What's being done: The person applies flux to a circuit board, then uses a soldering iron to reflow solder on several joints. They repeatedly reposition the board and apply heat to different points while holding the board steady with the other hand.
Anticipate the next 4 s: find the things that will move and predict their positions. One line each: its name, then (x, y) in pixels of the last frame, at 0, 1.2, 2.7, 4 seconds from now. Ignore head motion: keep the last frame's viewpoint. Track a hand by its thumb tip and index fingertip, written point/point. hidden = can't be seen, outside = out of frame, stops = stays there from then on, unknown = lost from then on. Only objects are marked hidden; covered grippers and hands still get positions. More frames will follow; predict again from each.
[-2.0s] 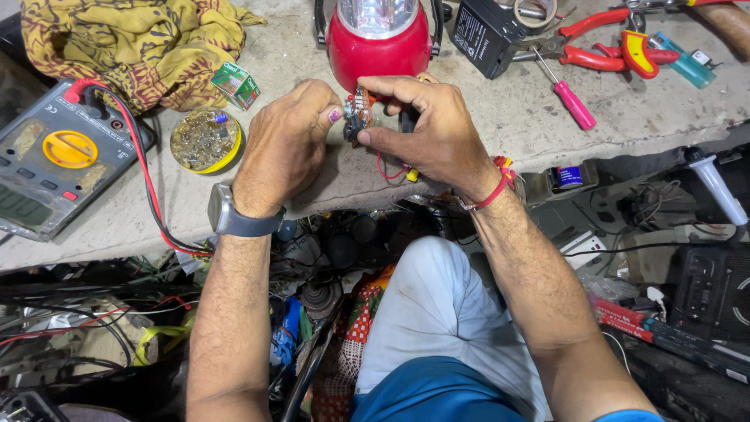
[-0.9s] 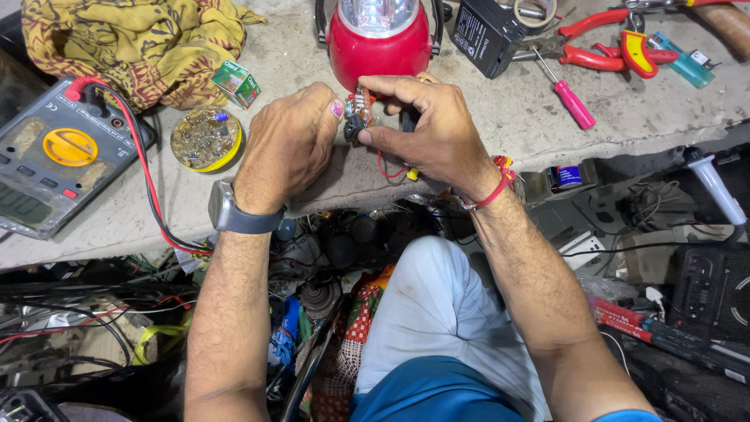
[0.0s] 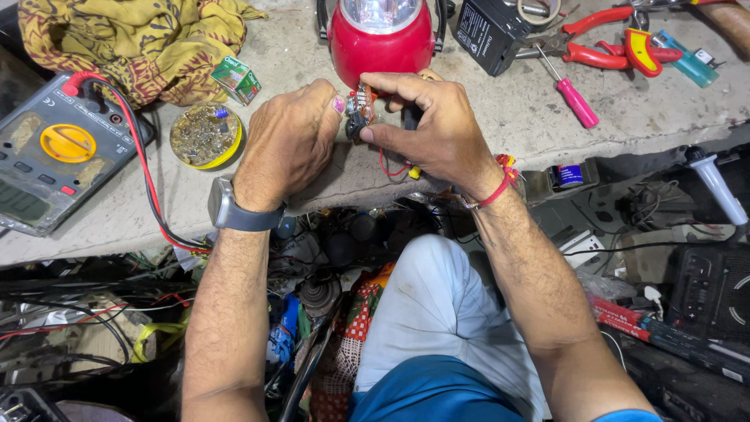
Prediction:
left hand: (338, 101)/(323, 109) (341, 101)/(328, 108) (347, 109)/(336, 101) (338, 96)/(322, 103)

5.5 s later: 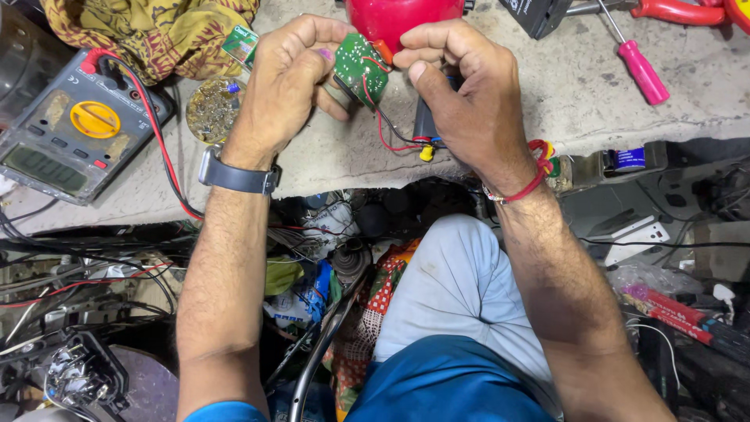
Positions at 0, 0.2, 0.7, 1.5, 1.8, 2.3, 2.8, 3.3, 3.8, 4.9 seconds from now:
left hand: (327, 50)/(354, 35) (327, 53)/(353, 36) (324, 49)/(342, 25) (323, 54)/(341, 30) (325, 47)/(343, 24) (327, 45)/(343, 26) (329, 45)/(333, 12) (329, 46)/(338, 15) (323, 61)/(341, 16) (348, 64)/(350, 21)
right hand: (417, 63)/(408, 41) (420, 63)/(410, 40) (418, 60)/(415, 37) (426, 54)/(422, 33) (425, 55)/(421, 34) (424, 55)/(421, 39) (423, 56)/(420, 36) (425, 56)/(421, 37) (425, 53)/(422, 42) (429, 50)/(424, 42)

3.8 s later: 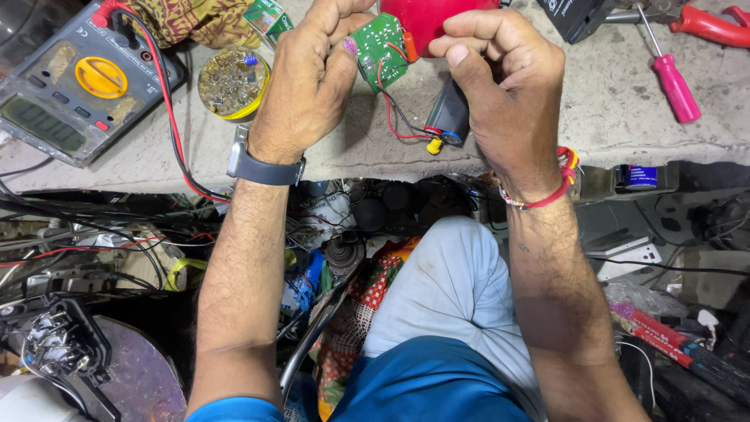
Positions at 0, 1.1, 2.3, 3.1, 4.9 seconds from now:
small green circuit board: (381, 52) (382, 51) (391, 49) (386, 51) (379, 71)
left hand: (346, 44)/outside (370, 50)/(378, 5) (373, 53)/(387, 4) (370, 48)/(379, 11) (372, 64)/(384, 38)
right hand: (453, 47)/(451, 35) (458, 44)/(454, 34) (465, 45)/(466, 22) (456, 51)/(465, 21) outside

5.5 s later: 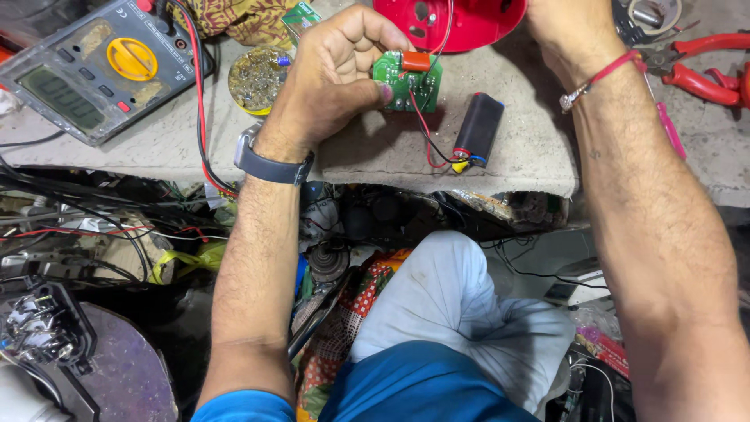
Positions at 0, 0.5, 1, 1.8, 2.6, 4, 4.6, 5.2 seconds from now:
small green circuit board: (408, 81) (420, 94) (421, 99) (427, 95) (429, 99) (429, 97) (437, 101) (443, 94)
red LED lantern: (447, 14) outside (426, 36) stops
left hand: (385, 91)/(398, 47) (408, 107)/(425, 68) (427, 76)/(421, 73) (413, 68)/(404, 44) (409, 50)/(422, 57) (394, 70)/(411, 60) (407, 70)/(424, 52) (422, 85)/(426, 68)

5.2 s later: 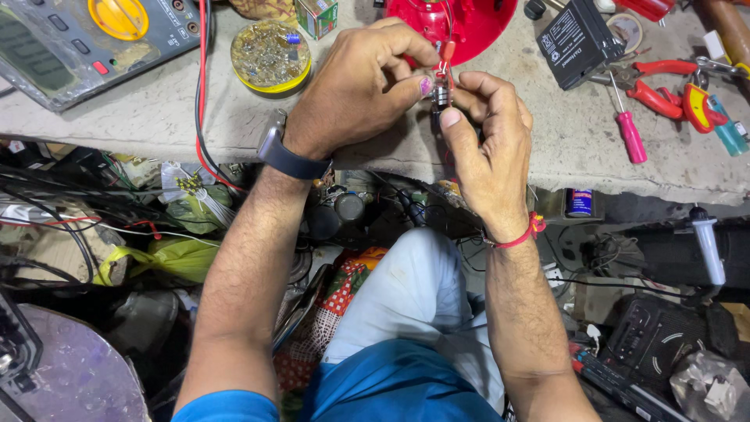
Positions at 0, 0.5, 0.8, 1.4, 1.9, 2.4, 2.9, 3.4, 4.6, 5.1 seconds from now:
left hand: (422, 80)/(427, 64) (405, 88)/(407, 81) (401, 69)/(411, 62) (402, 58)/(409, 47) (418, 63)/(413, 53) (433, 65)/(407, 67) (402, 77)/(387, 75) (417, 73)/(411, 69) (418, 83)/(415, 81) (421, 82)/(414, 83)
right hand: (448, 113)/(465, 82) (414, 122)/(477, 83) (410, 120)/(474, 84) (411, 120)/(477, 86) (411, 119)/(472, 81) (425, 120)/(466, 82) (412, 115)/(465, 83) (416, 119)/(472, 86) (419, 123)/(477, 91) (418, 124)/(475, 94)

